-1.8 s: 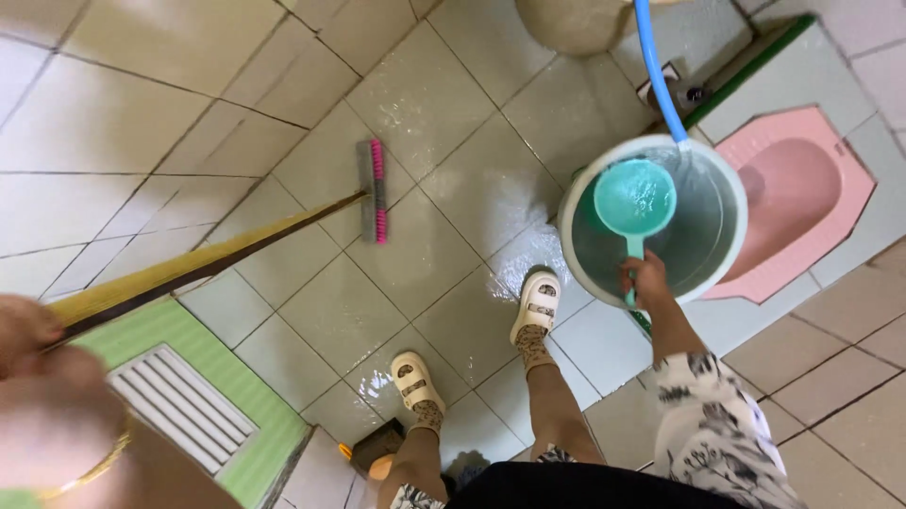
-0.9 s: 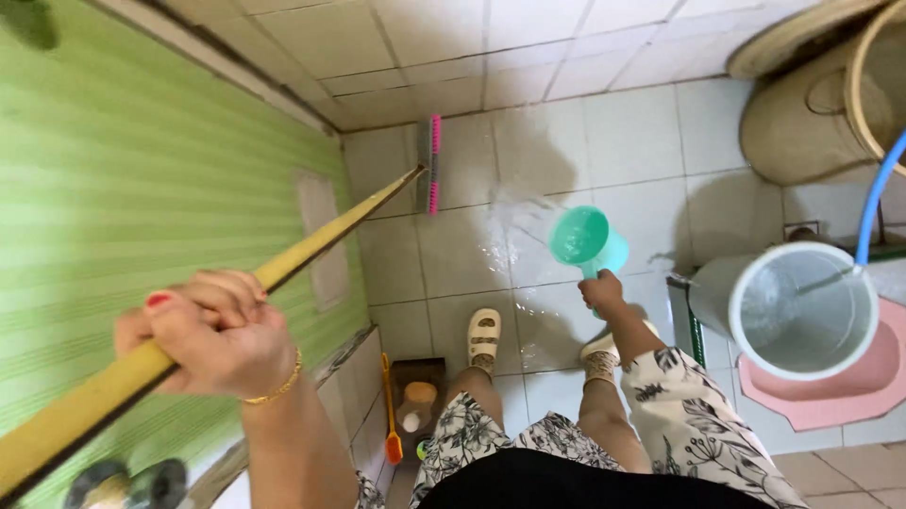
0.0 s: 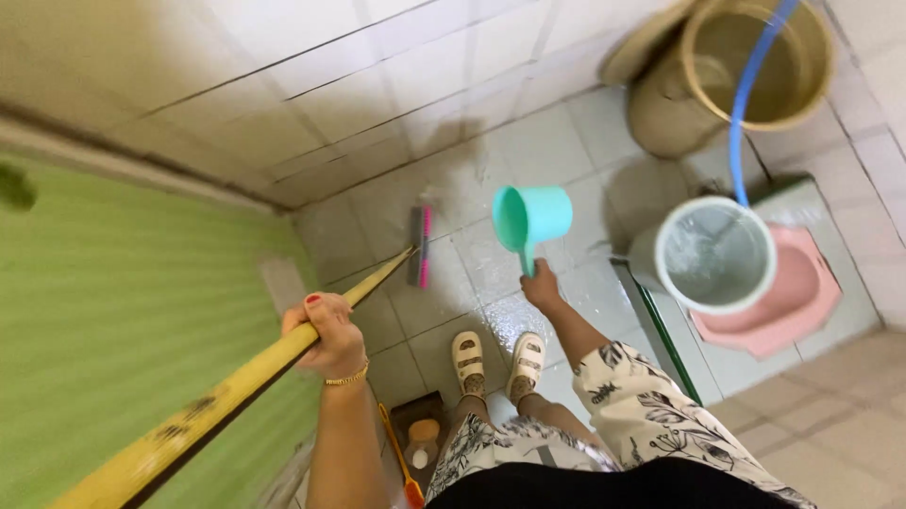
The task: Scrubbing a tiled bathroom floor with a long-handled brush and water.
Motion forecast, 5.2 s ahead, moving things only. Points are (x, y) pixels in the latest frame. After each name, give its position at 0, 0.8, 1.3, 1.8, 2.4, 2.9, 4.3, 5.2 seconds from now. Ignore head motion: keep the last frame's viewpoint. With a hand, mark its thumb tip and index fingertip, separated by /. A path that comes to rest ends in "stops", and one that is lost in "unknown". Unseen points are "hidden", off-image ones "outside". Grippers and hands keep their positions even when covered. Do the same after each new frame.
pink floor brush with long yellow handle: (361, 290) (385, 202) (449, 223) (542, 288) (486, 330) (519, 382) (509, 269) (466, 247)
turquoise plastic water dipper: (532, 219) (684, 195) (693, 242) stops
left hand: (309, 297)/(326, 316) (419, 168)/(421, 196) (482, 181)/(474, 202) (531, 252)/(524, 262) (490, 298)/(482, 306) (529, 325)/(515, 339) (494, 265)/(486, 265) (460, 244)/(460, 258)
right hand: (527, 276)/(536, 262) (669, 227)/(698, 229) (618, 238)/(634, 192) (667, 424)/(668, 381) (600, 432)/(607, 460) outside (636, 297)/(648, 292) (636, 268)/(643, 257)

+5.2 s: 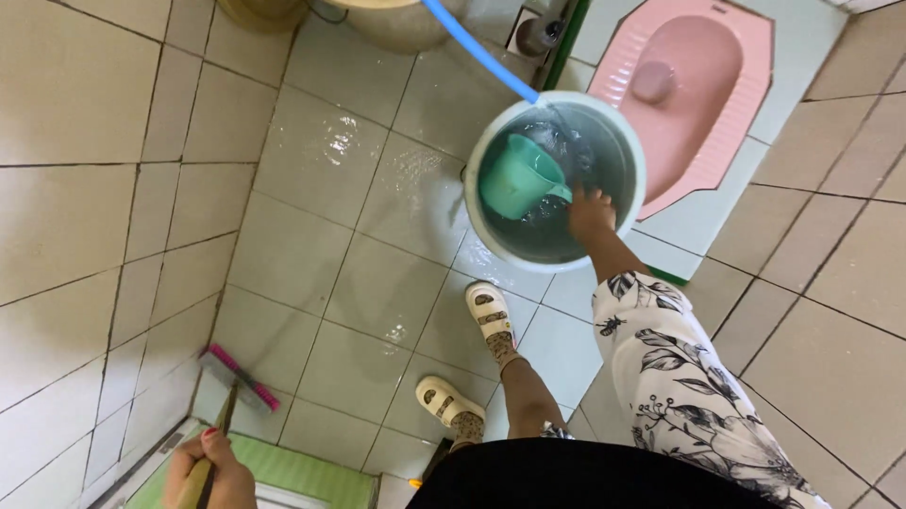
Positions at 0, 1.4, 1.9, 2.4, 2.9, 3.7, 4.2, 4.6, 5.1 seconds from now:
pink floor brush with long yellow handle: (222, 421) outside outside outside outside outside outside outside outside
turquoise plastic water dipper: (521, 177) (631, 196) (415, 392) (286, 493) outside (513, 343) hidden hidden hidden
left hand: (203, 433)/(214, 451) outside outside outside outside outside outside outside outside
right hand: (574, 209)/(581, 186) (628, 288)/(638, 282) (473, 444)/(478, 423) (331, 504)/(342, 475) (258, 507)/(261, 496) (504, 337)/(533, 333) outside unknown

